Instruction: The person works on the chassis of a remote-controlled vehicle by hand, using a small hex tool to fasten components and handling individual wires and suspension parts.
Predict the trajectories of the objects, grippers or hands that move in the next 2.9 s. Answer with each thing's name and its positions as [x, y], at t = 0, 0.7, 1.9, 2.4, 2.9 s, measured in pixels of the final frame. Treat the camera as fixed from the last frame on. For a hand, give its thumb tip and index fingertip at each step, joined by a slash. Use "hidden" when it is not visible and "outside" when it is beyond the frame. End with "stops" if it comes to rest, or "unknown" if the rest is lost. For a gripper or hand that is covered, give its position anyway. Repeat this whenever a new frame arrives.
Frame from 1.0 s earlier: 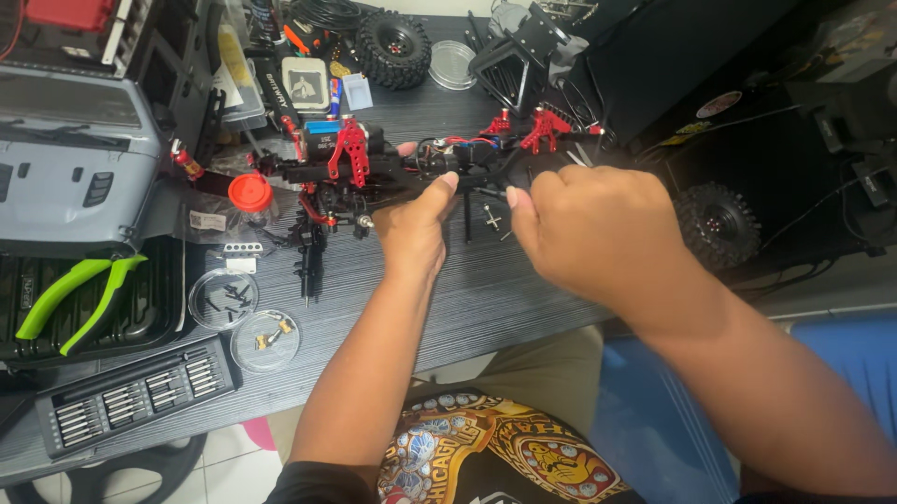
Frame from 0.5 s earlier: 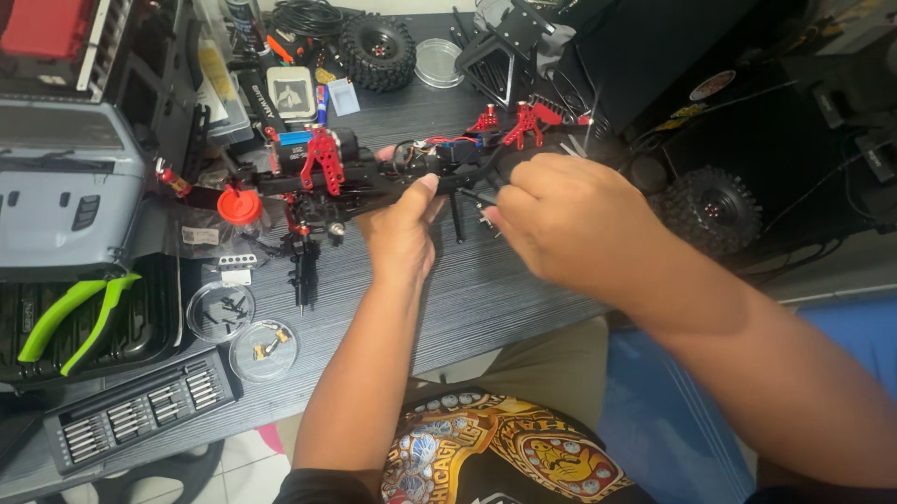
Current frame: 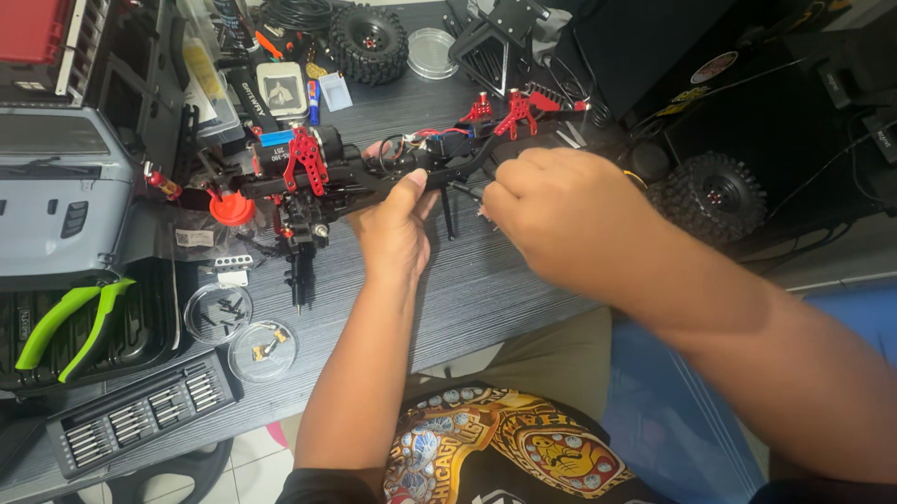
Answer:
left hand: [416, 178]/[384, 143] [418, 176]/[382, 142] [419, 179]/[377, 145] [419, 177]/[374, 144] [412, 178]/[363, 146]
right hand: [497, 223]/[509, 214] [476, 213]/[524, 204] [476, 220]/[497, 210] [482, 198]/[513, 200] [480, 190]/[528, 210]

